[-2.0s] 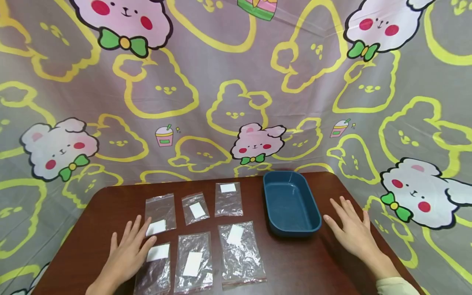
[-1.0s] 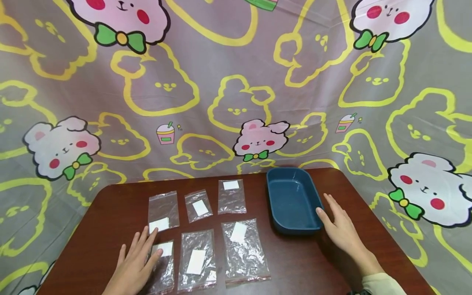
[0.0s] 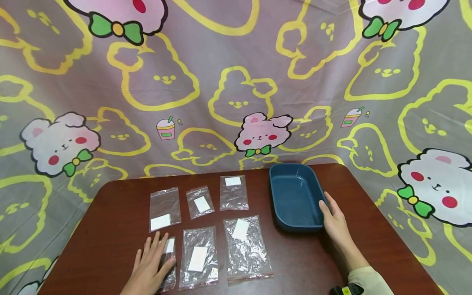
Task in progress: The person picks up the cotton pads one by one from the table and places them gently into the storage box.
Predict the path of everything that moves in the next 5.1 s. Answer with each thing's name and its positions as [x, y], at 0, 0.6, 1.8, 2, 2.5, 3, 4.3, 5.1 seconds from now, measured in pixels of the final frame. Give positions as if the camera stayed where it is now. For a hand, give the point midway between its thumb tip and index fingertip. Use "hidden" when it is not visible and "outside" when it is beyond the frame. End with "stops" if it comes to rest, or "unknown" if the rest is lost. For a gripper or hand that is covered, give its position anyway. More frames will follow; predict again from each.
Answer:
clear zip bag with cotton pad: [169, 258] [168, 258] [166, 258] [166, 257] [163, 252] [161, 239] [161, 232] [178, 227]
left hand: [171, 246] [171, 248] [163, 247] [162, 246] [161, 239] [160, 227] [159, 218] [175, 215]

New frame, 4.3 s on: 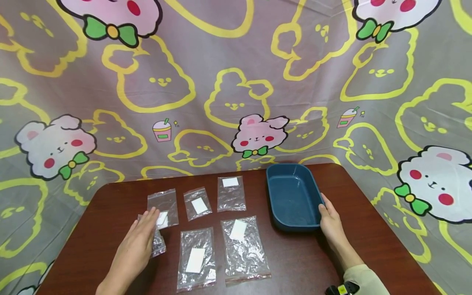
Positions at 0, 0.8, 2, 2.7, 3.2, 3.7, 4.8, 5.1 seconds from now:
clear zip bag with cotton pad: [158, 234] [174, 229] [194, 221] [201, 217] [209, 215] [217, 214] [232, 208] [237, 207]
left hand: [156, 220] [172, 217] [194, 208] [201, 206] [209, 203] [217, 200] [233, 197] [239, 195]

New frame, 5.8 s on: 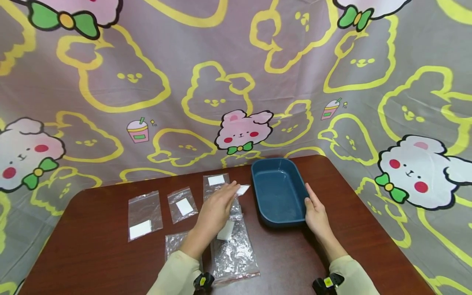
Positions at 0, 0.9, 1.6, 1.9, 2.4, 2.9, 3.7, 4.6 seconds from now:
clear zip bag with cotton pad: [235, 203] [255, 202] [273, 198] [278, 198] [283, 196] [284, 199] [279, 206] [279, 206]
left hand: [238, 191] [259, 189] [279, 188] [284, 186] [288, 184] [288, 183] [275, 189] [231, 207]

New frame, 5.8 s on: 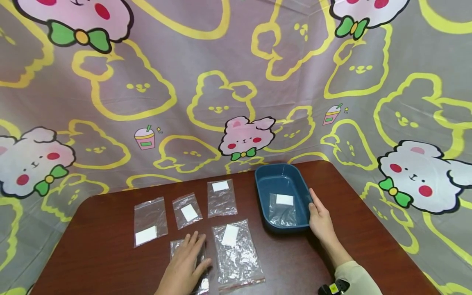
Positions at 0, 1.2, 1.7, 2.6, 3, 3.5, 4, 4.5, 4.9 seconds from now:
clear zip bag with cotton pad: [199, 272] [189, 263] [189, 263] [188, 259] [185, 253] [182, 241] [178, 229] [178, 223] [180, 223]
left hand: [208, 249] [203, 253] [202, 251] [200, 249] [197, 241] [195, 228] [190, 215] [189, 210] [191, 210]

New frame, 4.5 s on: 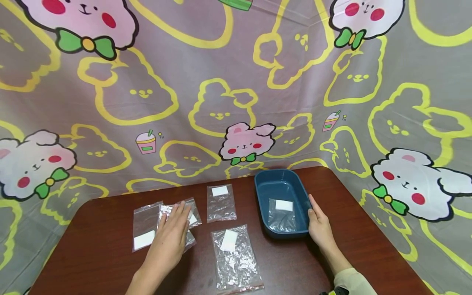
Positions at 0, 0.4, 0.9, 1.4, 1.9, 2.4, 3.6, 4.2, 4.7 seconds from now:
clear zip bag with cotton pad: [178, 228] [179, 227] [185, 226] [194, 222] [203, 218] hidden [245, 207] [262, 203] [274, 201]
left hand: [189, 215] [190, 215] [196, 213] [204, 208] [214, 205] unknown

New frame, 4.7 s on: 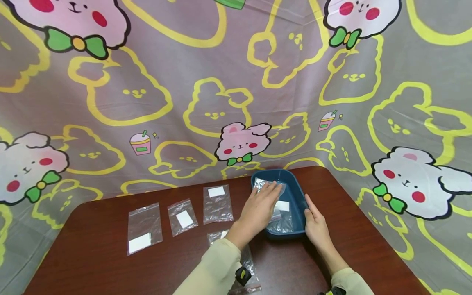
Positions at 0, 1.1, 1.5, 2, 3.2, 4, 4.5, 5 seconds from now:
clear zip bag with cotton pad: [270, 200] [283, 191] [285, 194] [278, 211] stops
large clear zip bag with cotton pad: [246, 262] [246, 262] [246, 262] [246, 262] [246, 262] [246, 262] [246, 262] [228, 268]
left hand: [280, 192] [294, 185] [295, 187] [295, 189] [269, 226] [247, 266] [240, 250] [237, 249]

